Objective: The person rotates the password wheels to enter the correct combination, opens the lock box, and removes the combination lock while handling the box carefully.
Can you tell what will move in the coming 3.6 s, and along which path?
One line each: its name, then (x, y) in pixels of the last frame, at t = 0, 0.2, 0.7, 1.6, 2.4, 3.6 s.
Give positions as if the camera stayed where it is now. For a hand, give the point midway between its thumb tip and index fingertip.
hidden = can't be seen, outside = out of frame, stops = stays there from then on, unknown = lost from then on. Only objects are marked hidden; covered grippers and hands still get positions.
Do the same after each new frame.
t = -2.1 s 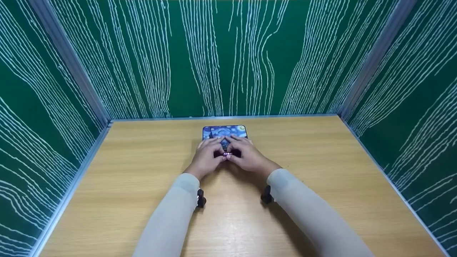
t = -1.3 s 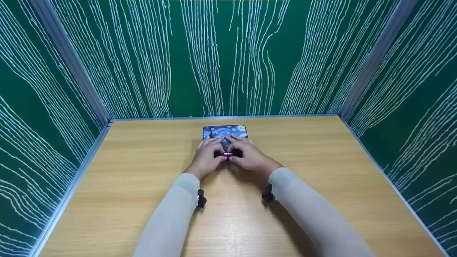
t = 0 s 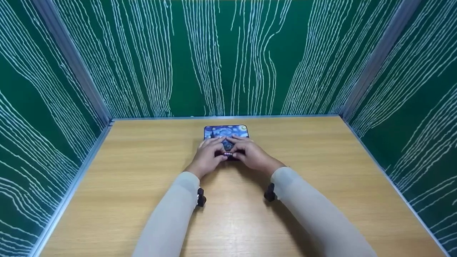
small pink combination padlock: (228, 154) (228, 154) (228, 154) (228, 153) (239, 156) (266, 161)
left hand: (234, 156) (234, 155) (234, 155) (236, 151) (245, 153) (275, 163)
right hand: (241, 154) (241, 153) (239, 155) (240, 153) (249, 158) (277, 162)

